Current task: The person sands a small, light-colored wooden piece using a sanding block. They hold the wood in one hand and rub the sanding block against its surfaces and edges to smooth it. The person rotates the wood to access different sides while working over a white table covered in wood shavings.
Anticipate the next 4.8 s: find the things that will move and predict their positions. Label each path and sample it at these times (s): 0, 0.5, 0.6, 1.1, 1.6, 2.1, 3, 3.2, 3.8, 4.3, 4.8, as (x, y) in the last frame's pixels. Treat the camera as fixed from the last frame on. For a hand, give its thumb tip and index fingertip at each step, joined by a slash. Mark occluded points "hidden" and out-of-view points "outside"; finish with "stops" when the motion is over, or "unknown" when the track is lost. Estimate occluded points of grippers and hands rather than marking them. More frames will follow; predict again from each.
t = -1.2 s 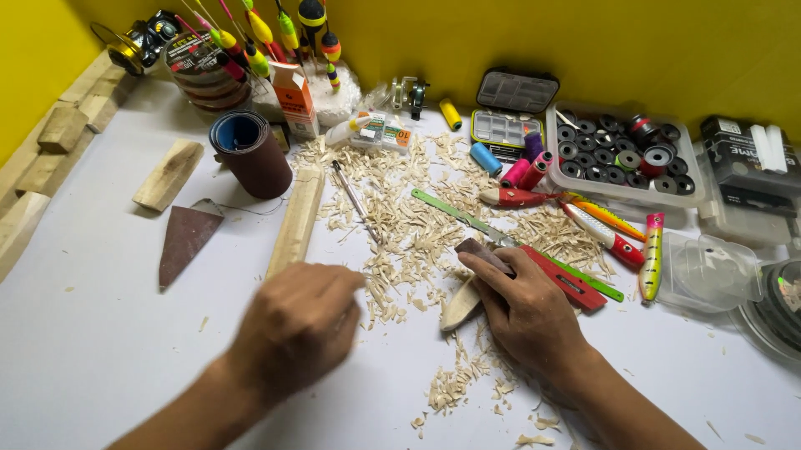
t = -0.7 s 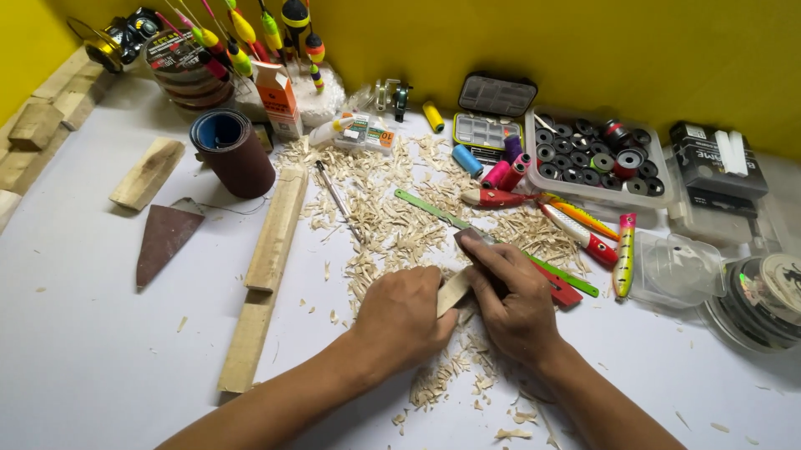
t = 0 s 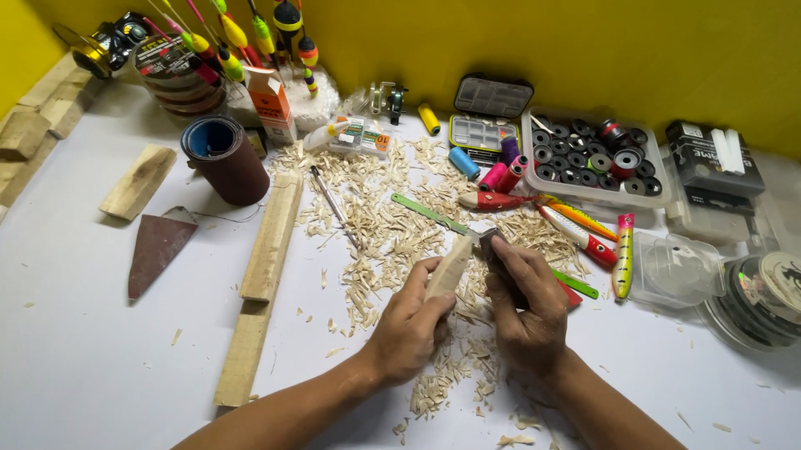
dark brown sanding block: (498, 256) (464, 267) (461, 268) (460, 275) (461, 275) (467, 272) (468, 279) (478, 269) (486, 269) stops
left hand: (450, 292)/(458, 270) (444, 273)/(457, 278) (439, 272)/(454, 275) (443, 277)/(457, 282) (437, 275)/(446, 296) (436, 276)/(442, 304) (445, 286)/(444, 305) (452, 295)/(454, 303) stops
right hand: (492, 275)/(497, 242) (464, 289)/(459, 258) (463, 286)/(457, 262) (460, 294)/(453, 273) (461, 296)/(454, 273) (468, 295)/(460, 273) (469, 302)/(459, 277) (476, 289)/(470, 264) (480, 284)/(473, 259) (484, 279)/(474, 259) (486, 277)/(478, 258)

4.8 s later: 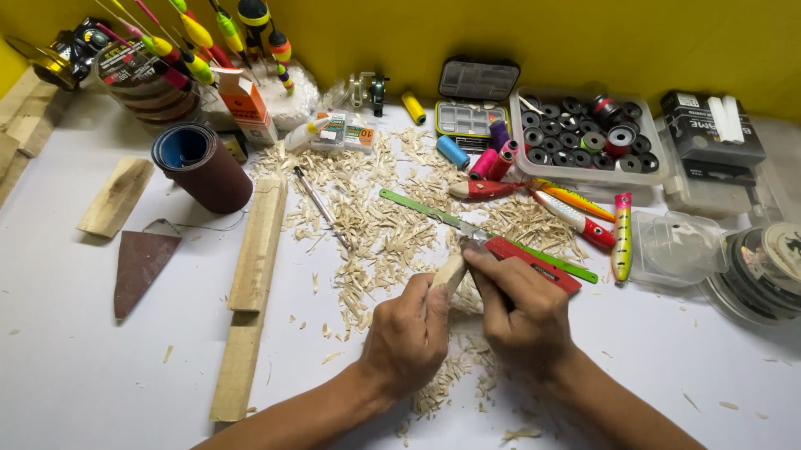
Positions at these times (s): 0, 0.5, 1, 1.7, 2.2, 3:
small carved wooden piece: (447, 278) (447, 277) (447, 279) (444, 275) (461, 272) (468, 280)
dark brown sanding block: (479, 262) (478, 262) (480, 263) (479, 260) (450, 264) (455, 268)
right hand: (478, 272)/(468, 253) (475, 272)/(466, 252) (476, 276)/(466, 255) (475, 269)/(466, 247) (458, 292)/(478, 235) (483, 267)/(471, 257)

